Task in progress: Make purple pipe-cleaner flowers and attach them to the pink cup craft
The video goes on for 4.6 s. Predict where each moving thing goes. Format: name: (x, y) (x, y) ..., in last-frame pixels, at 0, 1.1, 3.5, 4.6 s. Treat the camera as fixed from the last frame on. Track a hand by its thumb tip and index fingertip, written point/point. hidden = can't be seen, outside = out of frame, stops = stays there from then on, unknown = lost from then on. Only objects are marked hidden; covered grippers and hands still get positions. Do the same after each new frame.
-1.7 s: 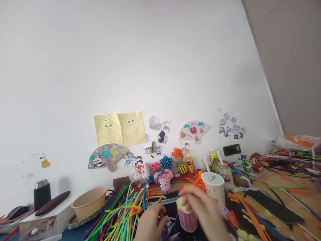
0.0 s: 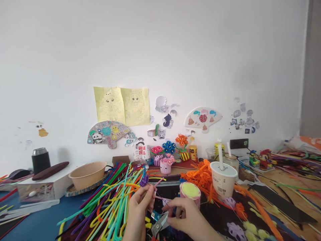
purple pipe-cleaner flower on wire stem: (144, 181) (152, 183) (144, 180) (154, 187)
left hand: (155, 186)/(155, 189) (159, 189)/(161, 195) (153, 187)/(156, 189) (158, 190)/(161, 197)
right hand: (162, 219)/(162, 212) (165, 229)/(164, 228) (170, 191)/(167, 187) (159, 218)/(159, 210)

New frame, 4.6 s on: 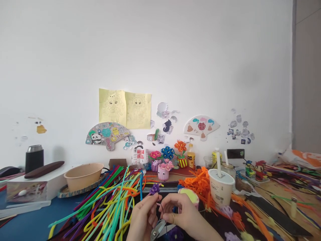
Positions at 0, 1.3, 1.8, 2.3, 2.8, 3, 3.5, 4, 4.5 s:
pink cup craft with yellow-green top: (189, 199) (189, 199) (187, 206) (184, 196) (165, 216) (163, 216) (164, 214) (164, 213) (165, 211)
purple pipe-cleaner flower on wire stem: (154, 190) (141, 184) (142, 183) (143, 182) (134, 183) (131, 188) (138, 191) (138, 194) (145, 189)
left hand: (158, 192)/(161, 201) (156, 189)/(154, 200) (157, 188)/(155, 193) (158, 189)/(156, 192) (151, 190)/(150, 193) (148, 192)/(148, 193) (151, 195)/(151, 194) (151, 195)/(152, 195) (156, 198)/(156, 200)
right hand: (159, 221)/(158, 214) (161, 207)/(160, 215) (183, 207)/(183, 179) (184, 206)/(183, 174) (159, 238)/(159, 182) (160, 240)/(159, 183) (161, 237)/(159, 184) stops

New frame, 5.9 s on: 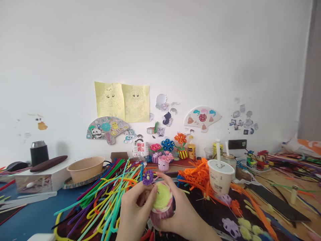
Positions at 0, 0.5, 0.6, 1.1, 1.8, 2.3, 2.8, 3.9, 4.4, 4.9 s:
pink cup craft with yellow-green top: (162, 204) (162, 203) (161, 203) (160, 206) (172, 190) (175, 189) (186, 187) (191, 188) stops
purple pipe-cleaner flower on wire stem: (148, 177) (146, 175) (146, 175) (144, 176) (164, 162) (167, 165) hidden (181, 176) stops
purple pipe-cleaner flower with pale center: (173, 223) (173, 223) (173, 223) (173, 223) (173, 223) (173, 223) (176, 220) (164, 194) (170, 197) (168, 196)
left hand: (158, 188)/(157, 197) (157, 187)/(155, 195) (157, 187)/(156, 193) (155, 187)/(154, 189) (160, 187)/(158, 180) (174, 199)/(166, 175) (169, 219)/(173, 218) (160, 191)/(160, 194) (167, 201)/(166, 205) (166, 196)/(165, 201)
right hand: (154, 224)/(155, 176) (155, 224)/(157, 175) (155, 223)/(156, 175) (156, 229)/(156, 176) (172, 205)/(171, 162) (180, 203)/(172, 165) (186, 196)/(182, 166) (170, 192)/(163, 190) (171, 193)/(163, 193) (165, 199)/(161, 196)

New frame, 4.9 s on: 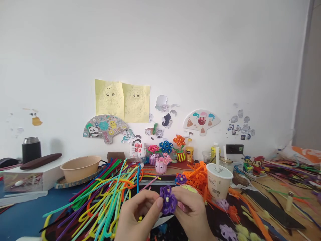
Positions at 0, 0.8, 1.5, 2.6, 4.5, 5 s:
purple pipe-cleaner flower with pale center: (168, 200) (166, 199) (167, 201) (170, 201) (170, 209) (169, 209)
left hand: (166, 200)/(163, 205) (161, 199)/(160, 207) (163, 198)/(162, 213) (160, 209)/(164, 203) (173, 224)/(169, 200) unknown
right hand: (164, 203)/(159, 200) (161, 210)/(162, 195) (163, 212)/(162, 196) (169, 218)/(164, 194) (170, 208)/(160, 208) (170, 207)/(162, 209)

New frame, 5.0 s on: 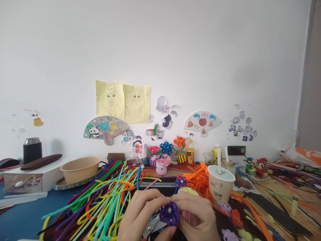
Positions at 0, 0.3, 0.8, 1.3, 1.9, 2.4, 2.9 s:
purple pipe-cleaner flower with pale center: (170, 214) (170, 207) (168, 209) (163, 199) (162, 201) (162, 210) (162, 209)
right hand: (170, 211)/(162, 213) (165, 221)/(166, 222) (169, 216)/(164, 206) (164, 208)/(162, 212) (168, 206)/(167, 212) (169, 219)/(171, 221) (169, 218)/(171, 222)

